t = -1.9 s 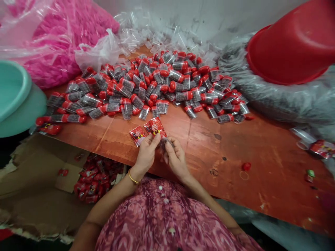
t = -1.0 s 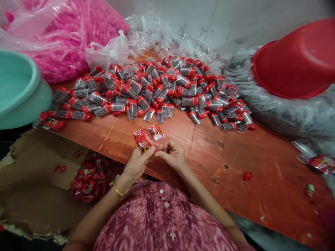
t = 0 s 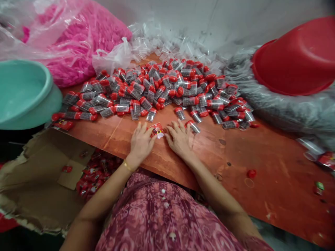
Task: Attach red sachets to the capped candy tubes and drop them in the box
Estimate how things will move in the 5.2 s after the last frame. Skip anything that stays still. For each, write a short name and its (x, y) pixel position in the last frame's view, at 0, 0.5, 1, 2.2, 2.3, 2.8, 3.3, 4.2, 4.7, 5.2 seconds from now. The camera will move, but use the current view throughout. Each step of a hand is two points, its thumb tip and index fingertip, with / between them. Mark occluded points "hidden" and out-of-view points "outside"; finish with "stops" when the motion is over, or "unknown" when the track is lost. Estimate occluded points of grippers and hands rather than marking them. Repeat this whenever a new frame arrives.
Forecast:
red-capped candy tube: hidden (184, 130) (184, 130) (183, 131) (183, 132) (182, 141) (178, 136) (169, 137) stops
red printed sachet: (158, 130) (159, 130) (162, 127) (163, 130) (162, 130) (163, 131) (167, 130) (159, 126) (158, 126) (163, 129)
left hand: (153, 137)/(152, 131) (159, 132)/(160, 131) (159, 129)/(160, 126) (163, 127)/(160, 131) (161, 126)/(159, 131) (160, 126)/(161, 132) (168, 128)/(165, 132) (167, 128)/(165, 131) (170, 131)/(170, 130) (169, 134)/(172, 136)
right hand: (167, 134)/(167, 129) (166, 135)/(164, 130) (163, 129)/(162, 130) (178, 136)/(186, 129) (180, 135)/(185, 131) (186, 145)/(178, 138) (178, 144)/(176, 129) (174, 138)/(170, 142) (172, 140)/(167, 141) (173, 137)/(168, 139)

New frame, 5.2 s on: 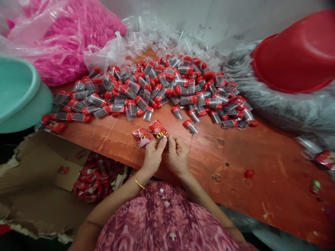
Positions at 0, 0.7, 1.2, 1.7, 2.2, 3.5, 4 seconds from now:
red-capped candy tube: (164, 138) (150, 143) hidden hidden hidden hidden hidden
red printed sachet: (159, 131) (147, 140) hidden hidden hidden hidden hidden
red-capped candy tube: (191, 127) (191, 127) (186, 128) (186, 133) stops
red printed sachet: hidden (156, 129) (156, 129) (154, 130) (159, 131) (161, 134) (156, 136)
left hand: (165, 136)/(168, 137) (154, 140)/(153, 140) (82, 171)/(76, 170) (147, 142)/(146, 134) (159, 129)/(159, 131) (164, 136)/(162, 137) (155, 129)/(154, 132)
right hand: (169, 138)/(165, 140) (151, 147)/(157, 148) (187, 130)/(188, 124) (158, 131)/(156, 130) (163, 135)/(162, 126) (168, 137)/(165, 140) (183, 136)/(188, 128)

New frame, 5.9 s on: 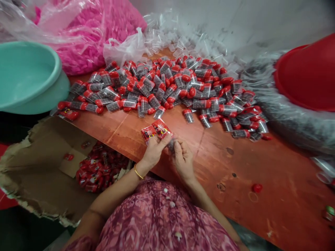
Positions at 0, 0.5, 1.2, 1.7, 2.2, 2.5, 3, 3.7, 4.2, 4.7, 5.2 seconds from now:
red-capped candy tube: (170, 144) (174, 140) (179, 138) (178, 139) (167, 138) (117, 139) hidden hidden hidden hidden hidden
red printed sachet: (162, 130) (167, 128) (176, 131) (174, 130) (164, 135) (115, 136) hidden hidden hidden hidden hidden
red-capped candy tube: (188, 116) (188, 116) (188, 116) (188, 116) (188, 116) (187, 116) (182, 125) stops
red printed sachet: hidden hidden hidden hidden hidden hidden hidden hidden (150, 125) (165, 125) (171, 125)
left hand: (173, 135)/(176, 136) (177, 135)/(180, 136) (181, 141)/(183, 143) (181, 137)/(181, 143) (173, 139)/(175, 143) (126, 144)/(127, 146) (110, 145)/(109, 140) (148, 131)/(148, 126) (144, 131)/(138, 123) (164, 129)/(159, 136) (161, 123)/(160, 121)

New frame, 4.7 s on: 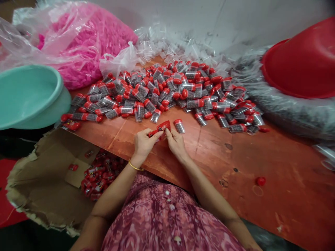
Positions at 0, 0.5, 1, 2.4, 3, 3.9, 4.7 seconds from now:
red-capped candy tube: (179, 126) (179, 126) (179, 126) (180, 143) (180, 139) stops
red printed sachet: (161, 128) (166, 127) (161, 133) (164, 134) (169, 135) (168, 136) (169, 139)
left hand: (161, 132)/(157, 138) (157, 126)/(156, 124) (165, 132)/(162, 134) (166, 135)/(164, 135) (171, 137)/(168, 136) (172, 140)/(169, 137) (165, 135)/(165, 140)
right hand: (165, 129)/(164, 138) (171, 127)/(172, 137) (169, 131)/(168, 142) (180, 143)/(179, 142) (178, 141)/(176, 144) (175, 142)/(174, 143) (173, 145)/(174, 146)

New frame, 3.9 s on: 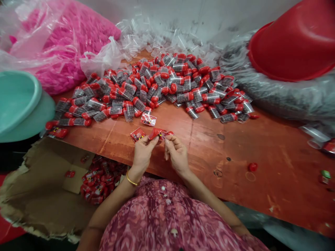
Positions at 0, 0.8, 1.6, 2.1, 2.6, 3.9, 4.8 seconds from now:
red-capped candy tube: (171, 135) (171, 135) (171, 135) (171, 135) (171, 135) (175, 150) (168, 142)
red printed sachet: (159, 134) (159, 136) (159, 140) (158, 137) (162, 140) (158, 139) (155, 131)
left hand: (162, 138)/(159, 135) (154, 134)/(156, 138) (165, 141)/(160, 138) (157, 133)/(158, 138) (160, 135)/(162, 140) (156, 134)/(157, 139) (166, 137)/(161, 135)
right hand: (165, 139)/(165, 140) (163, 142)/(165, 144) (163, 140)/(164, 146) (167, 136)/(166, 142) (175, 135)/(166, 143) (176, 157)/(173, 144) (168, 145)/(167, 134)

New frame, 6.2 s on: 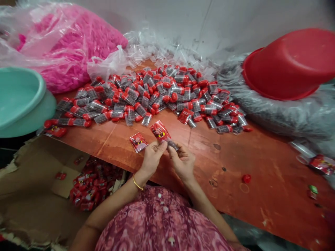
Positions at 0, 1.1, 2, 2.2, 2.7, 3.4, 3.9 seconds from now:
red-capped candy tube: (170, 143) (163, 145) hidden hidden hidden hidden hidden
red printed sachet: (161, 132) (154, 136) hidden hidden hidden hidden hidden
red printed sachet: (185, 116) (185, 116) (184, 118) (179, 130) (169, 156) (166, 146) (166, 133)
right hand: (169, 147)/(168, 143) (165, 151)/(165, 144) (187, 118)/(186, 119) (183, 133)/(179, 135) (180, 148)/(174, 143) (169, 145)/(168, 154) (169, 135)/(164, 143)

